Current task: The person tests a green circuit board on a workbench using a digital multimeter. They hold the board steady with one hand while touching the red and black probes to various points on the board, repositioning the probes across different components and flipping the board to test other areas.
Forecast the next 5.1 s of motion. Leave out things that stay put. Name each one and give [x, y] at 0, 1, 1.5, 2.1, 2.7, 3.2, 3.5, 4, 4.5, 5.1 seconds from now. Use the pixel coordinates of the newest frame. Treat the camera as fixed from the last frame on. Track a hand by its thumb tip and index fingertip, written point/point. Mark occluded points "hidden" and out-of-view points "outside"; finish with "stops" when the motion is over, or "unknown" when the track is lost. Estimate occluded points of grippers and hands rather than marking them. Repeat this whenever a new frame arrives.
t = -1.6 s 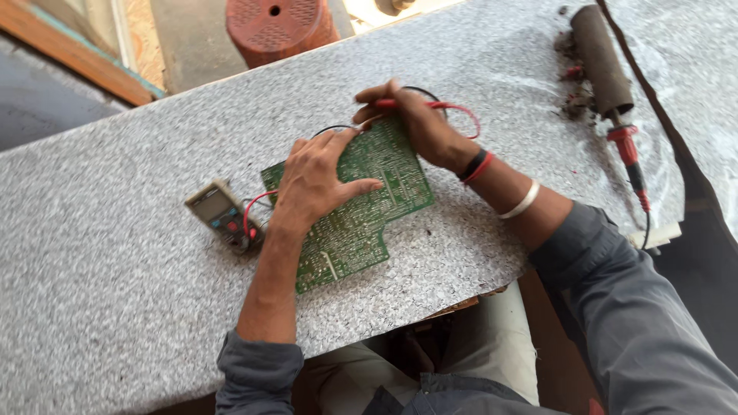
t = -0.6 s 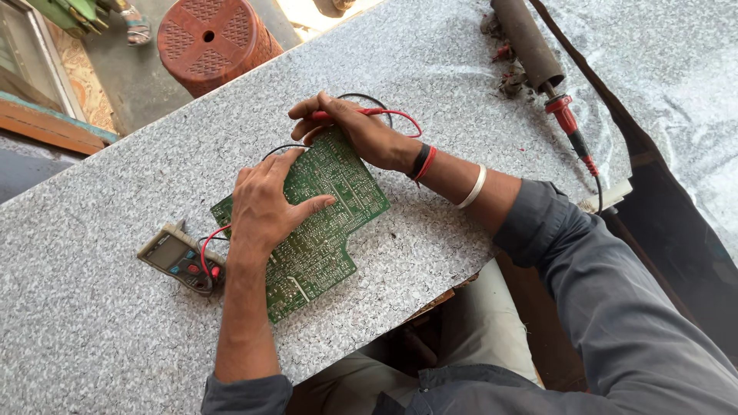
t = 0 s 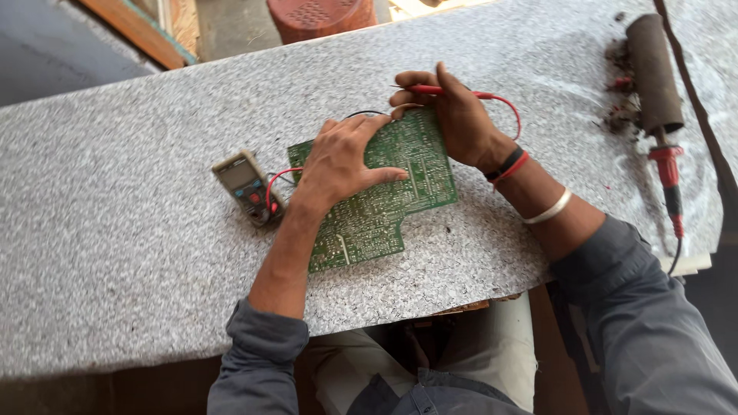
red multimeter probe: [444, 91] [435, 96] [443, 90] [445, 92] [456, 84] [467, 100] [458, 111] [451, 112] [446, 117] [472, 78]
right hand: [443, 61]/[398, 82] [435, 67]/[389, 88] [448, 59]/[397, 78] [446, 60]/[396, 79] [456, 54]/[412, 73] [428, 104]/[422, 113] [420, 115]/[418, 123] [415, 116]/[410, 118] [409, 117]/[407, 120] [446, 68]/[430, 72]

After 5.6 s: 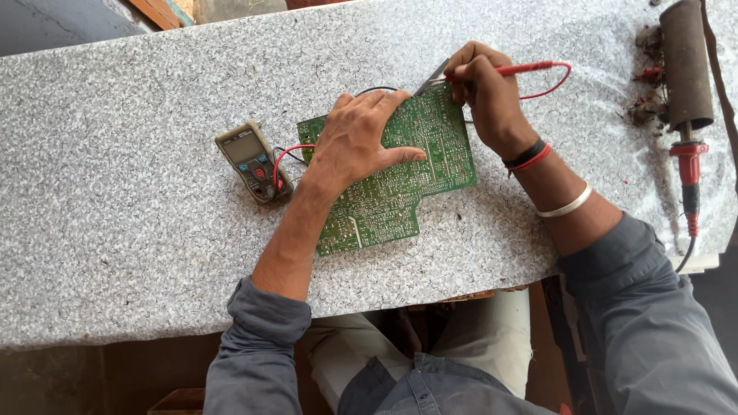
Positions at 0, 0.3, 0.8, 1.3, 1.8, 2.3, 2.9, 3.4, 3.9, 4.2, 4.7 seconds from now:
red multimeter probe: [502, 71] [498, 75] [498, 75] [507, 71] [535, 61] [535, 61] [533, 60] [495, 59] stops
right hand: [463, 66]/[452, 74] [460, 72]/[451, 79] [461, 73]/[450, 80] [470, 62]/[458, 69] [497, 48]/[495, 62] [495, 52]/[493, 72] [495, 29]/[481, 62] [469, 78]/[443, 69] [462, 79]/[443, 72] stops

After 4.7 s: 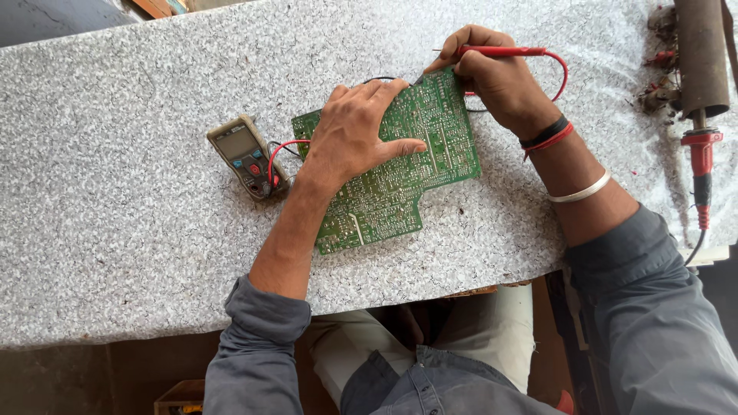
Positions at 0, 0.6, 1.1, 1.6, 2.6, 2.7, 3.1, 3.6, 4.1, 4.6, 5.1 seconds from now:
red multimeter probe: [496, 51] [477, 64] [480, 63] [514, 41] outside outside outside [513, 32] [468, 111] [472, 101] [475, 101]
left hand: [424, 156]/[402, 85] [425, 158]/[408, 86] [427, 158]/[409, 86] [426, 158]/[408, 87] [424, 169]/[408, 99] [426, 169]/[410, 98] [427, 167]/[411, 98] [424, 155]/[403, 88] [419, 142]/[390, 74] stops
right hand: [460, 64]/[446, 57] [445, 52]/[422, 70] [447, 53]/[423, 70] [482, 10]/[452, 29] unknown

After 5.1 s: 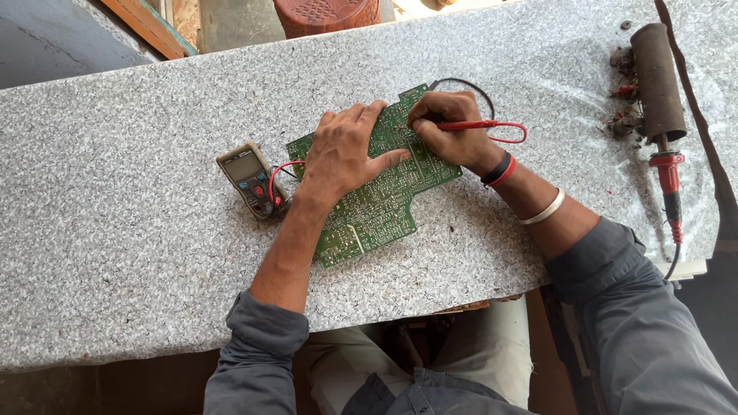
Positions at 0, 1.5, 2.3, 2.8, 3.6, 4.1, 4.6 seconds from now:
red multimeter probe: [455, 126] [442, 136] [449, 132] [448, 129] [445, 127] [451, 114] [456, 102]
left hand: [410, 161]/[380, 103] [405, 155]/[380, 104] [361, 104]/[344, 92] [351, 103]/[338, 112] [355, 116]/[365, 92] [309, 90]/[304, 81] [376, 142]/[367, 123]
right hand: [422, 122]/[417, 124] [407, 132]/[405, 129] [413, 127]/[410, 126] [412, 124]/[413, 126] [405, 118]/[414, 116] unknown

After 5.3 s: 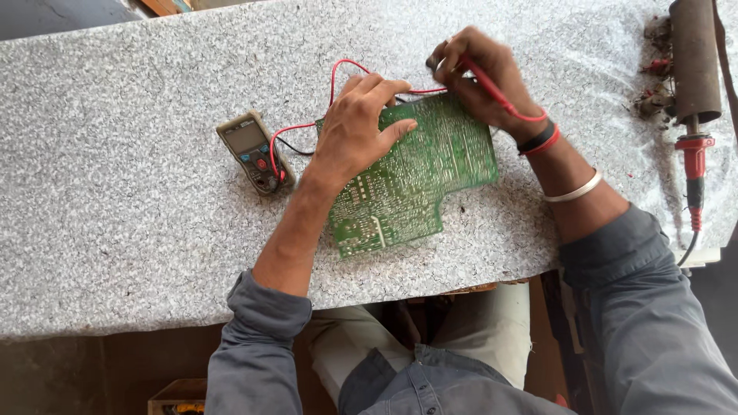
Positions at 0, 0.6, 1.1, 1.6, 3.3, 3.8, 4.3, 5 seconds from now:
red multimeter probe: [483, 78] [479, 95] [475, 100] [460, 85] [470, 88] [471, 100] stops
black multimeter probe: [434, 63] [436, 123] [421, 100] [245, 37] hidden [364, 73] [356, 102] [342, 146]
left hand: [415, 129]/[408, 88] [422, 127]/[423, 81] [422, 107]/[423, 80] [253, 49]/[249, 8] [316, 53]/[326, 59] [360, 68]/[368, 76] [300, 56]/[313, 71] [359, 138]/[355, 170]
right hand: [440, 71]/[452, 67] [434, 95]/[443, 90] [424, 106]/[438, 89] [416, 103]/[435, 68] [429, 85]/[442, 47] [435, 82]/[435, 84] [432, 97]/[435, 94] [428, 103]/[435, 94]

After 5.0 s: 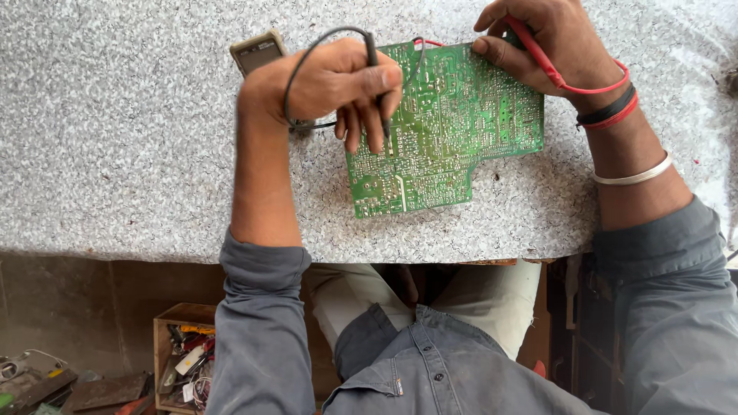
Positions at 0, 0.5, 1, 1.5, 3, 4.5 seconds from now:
green circuit board: [441, 122] [451, 77] [450, 64] stops
red multimeter probe: [533, 48] [570, 20] [580, 22] [528, 57] [546, 31] [529, 38]
black multimeter probe: [378, 86] [384, 22] [378, 2] hidden [405, 0] outside
left hand: [400, 78]/[386, 117] [402, 38]/[410, 49] [404, 1]/[433, 6] outside [416, 1]/outside outside/[412, 2]
right hand: [482, 45]/[491, 35] [515, 4]/[528, 9] outside [475, 56]/[468, 27] [503, 31]/[509, 33] [486, 36]/[497, 37]

